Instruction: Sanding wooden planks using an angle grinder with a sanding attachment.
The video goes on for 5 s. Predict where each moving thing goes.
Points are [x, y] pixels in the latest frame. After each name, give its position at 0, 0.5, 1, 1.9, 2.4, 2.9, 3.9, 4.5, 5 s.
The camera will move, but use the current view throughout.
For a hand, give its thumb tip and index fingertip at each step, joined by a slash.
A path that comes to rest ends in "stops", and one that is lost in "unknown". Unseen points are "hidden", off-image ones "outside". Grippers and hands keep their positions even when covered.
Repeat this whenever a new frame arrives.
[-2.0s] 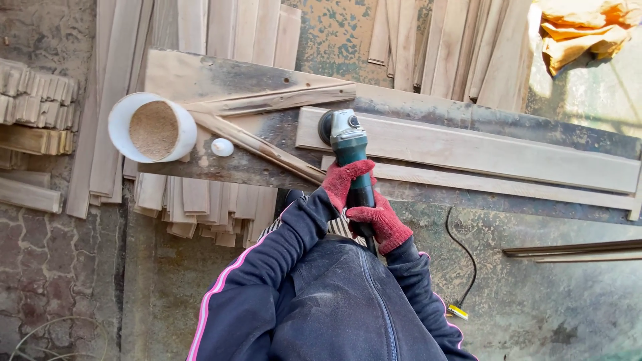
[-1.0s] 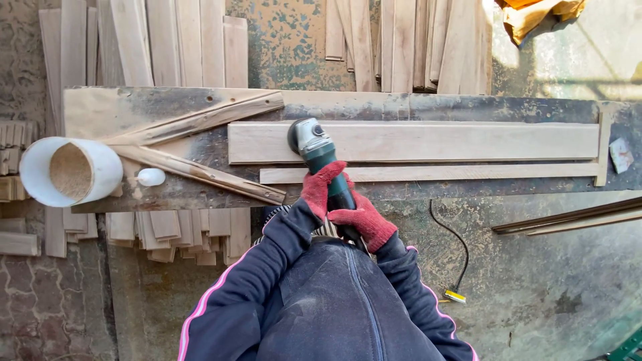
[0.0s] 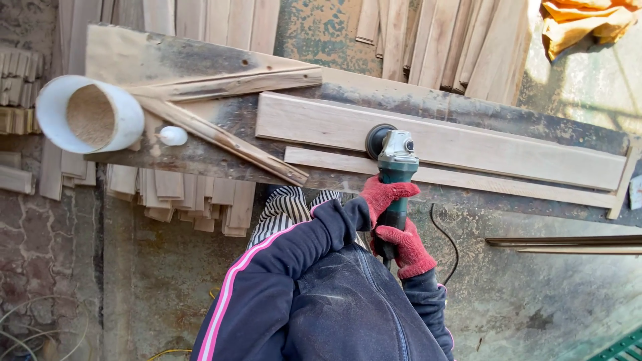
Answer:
teal angle grinder with sanding disc: [396, 173] [306, 158] [332, 160] [371, 159] [387, 158] [284, 144] [290, 146] [410, 165] [413, 163]
left hand: [418, 190]/[403, 182] [331, 164]/[324, 163] [349, 171]/[340, 171] [391, 173]/[380, 166] [409, 173]/[397, 166] [310, 141]/[302, 146] [317, 146]/[309, 149] [428, 179]/[415, 171] [435, 176]/[419, 171]
right hand: [370, 234]/[379, 220] [304, 219]/[314, 203] [322, 222]/[332, 211] [349, 218]/[359, 209] [363, 213]/[373, 205] [288, 197]/[298, 188] [289, 203]/[300, 193] [387, 211]/[392, 203] [393, 214]/[396, 205]

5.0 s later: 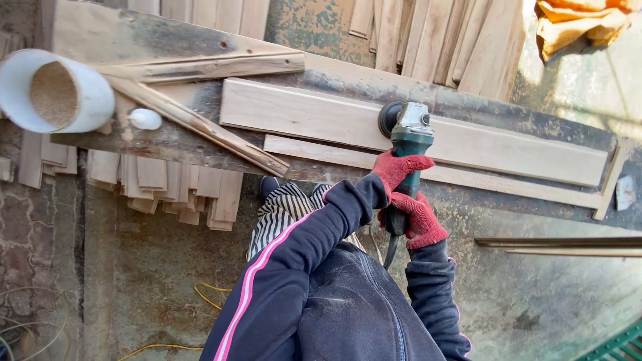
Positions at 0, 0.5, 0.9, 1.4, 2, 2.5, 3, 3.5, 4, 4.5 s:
teal angle grinder with sanding disc: [409, 149] [295, 132] [268, 133] [296, 135] [424, 161] [376, 144] [396, 151] [375, 150] [290, 138] [349, 141]
left hand: [430, 164]/[414, 159] [320, 134]/[313, 134] [291, 133]/[286, 139] [321, 138]/[315, 140] [446, 177]/[426, 167] [394, 151]/[379, 145] [418, 160]/[402, 155] [400, 158]/[386, 154] [314, 141]/[307, 142] [371, 149]/[360, 145]
right hand: [386, 200]/[390, 192] [285, 184]/[296, 175] [265, 186]/[278, 178] [289, 193]/[299, 182] [396, 204]/[400, 201] [354, 197]/[360, 189] [374, 199]/[378, 192] [354, 200]/[360, 192] [282, 192]/[293, 183] [334, 191]/[342, 188]

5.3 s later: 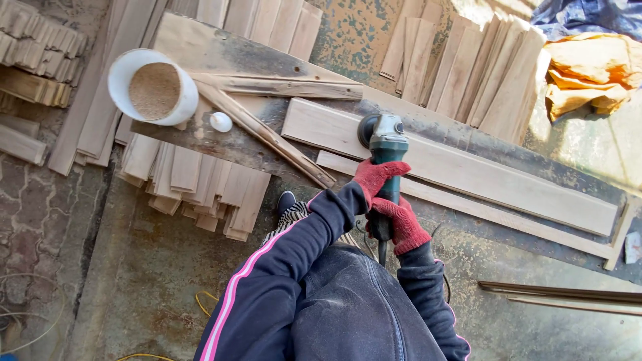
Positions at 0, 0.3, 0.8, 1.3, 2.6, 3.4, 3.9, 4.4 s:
teal angle grinder with sanding disc: [387, 158] [338, 141] [373, 155] [485, 212] [439, 189] [426, 187] [469, 204] [412, 189]
left hand: [405, 168]/[392, 163] [361, 149]/[349, 150] [391, 164]/[378, 161] [491, 223]/[475, 212] [458, 201]/[442, 196] [446, 198]/[430, 193] [482, 220]/[465, 208] [430, 199]/[414, 192]
right hand: [368, 206]/[373, 198] [328, 187]/[335, 183] [361, 195]/[367, 193] [460, 241]/[462, 239] [426, 231]/[428, 227] [414, 232]/[418, 226] [445, 248]/[447, 242] [394, 236]/[398, 230]

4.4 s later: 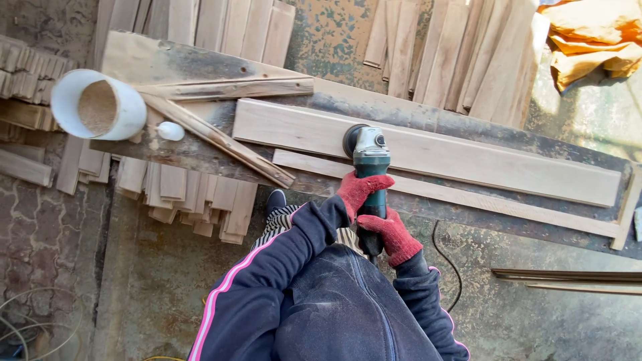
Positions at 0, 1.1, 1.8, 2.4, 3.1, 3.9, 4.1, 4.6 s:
teal angle grinder with sanding disc: [371, 172] [357, 177] [303, 173] [322, 171] [336, 176] [273, 154] [292, 154] [350, 164]
left hand: [390, 181]/[378, 176] [381, 187]/[371, 180] [326, 176]/[318, 176] [343, 176]/[336, 175] [357, 182]/[349, 178] [296, 150]/[291, 156] [315, 154]/[310, 158] [374, 172]/[366, 169]
right hand: [354, 222]/[361, 217] [336, 218]/[343, 219] [298, 211]/[308, 212] [310, 214]/[318, 212] [322, 218]/[330, 217] [275, 189]/[287, 192] [288, 191]/[299, 194] [332, 198]/[338, 207]

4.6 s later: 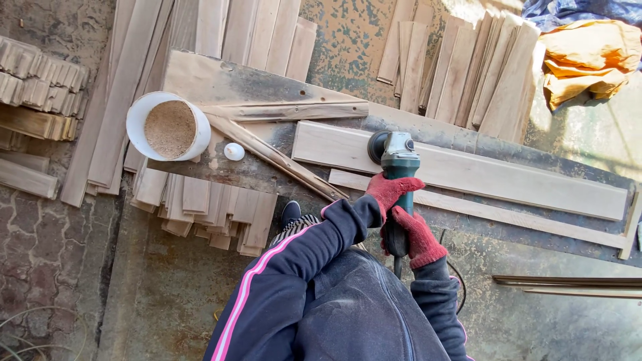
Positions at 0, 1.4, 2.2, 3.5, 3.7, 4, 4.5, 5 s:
teal angle grinder with sanding disc: [399, 174] [388, 171] [380, 168] [327, 170] [347, 171] [418, 172] [495, 200] [423, 174]
left hand: [422, 183]/[407, 179] [410, 177]/[396, 174] [401, 174]/[388, 169] [349, 174]/[342, 176] [369, 172]/[357, 175] [437, 181]/[424, 177] [510, 212]/[489, 203] [438, 177]/[423, 174]
right hand: [387, 209]/[390, 218] [379, 207]/[383, 215] [373, 203]/[377, 209] [331, 207]/[335, 205] [348, 210]/[351, 208] [415, 208]/[415, 213] [488, 230]/[482, 238] [430, 206]/[428, 211]

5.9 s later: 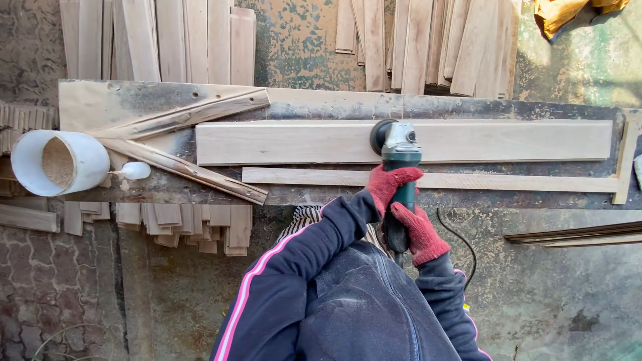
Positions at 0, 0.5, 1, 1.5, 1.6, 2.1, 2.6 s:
teal angle grinder with sanding disc: [400, 167] [303, 160] [391, 166] [301, 165] [308, 167] [374, 169] [304, 170]
left hand: [419, 174]/[409, 169] [323, 152]/[319, 156] [413, 171]/[402, 167] [322, 161]/[318, 164] [331, 162]/[328, 165] [397, 170]/[386, 168] [325, 165]/[321, 166]
right hand: [385, 205]/[391, 211] [314, 197]/[326, 197] [378, 206]/[383, 211] [314, 207]/[324, 204] [322, 206]/[331, 204] [365, 209]/[371, 211] [316, 211]/[325, 205]

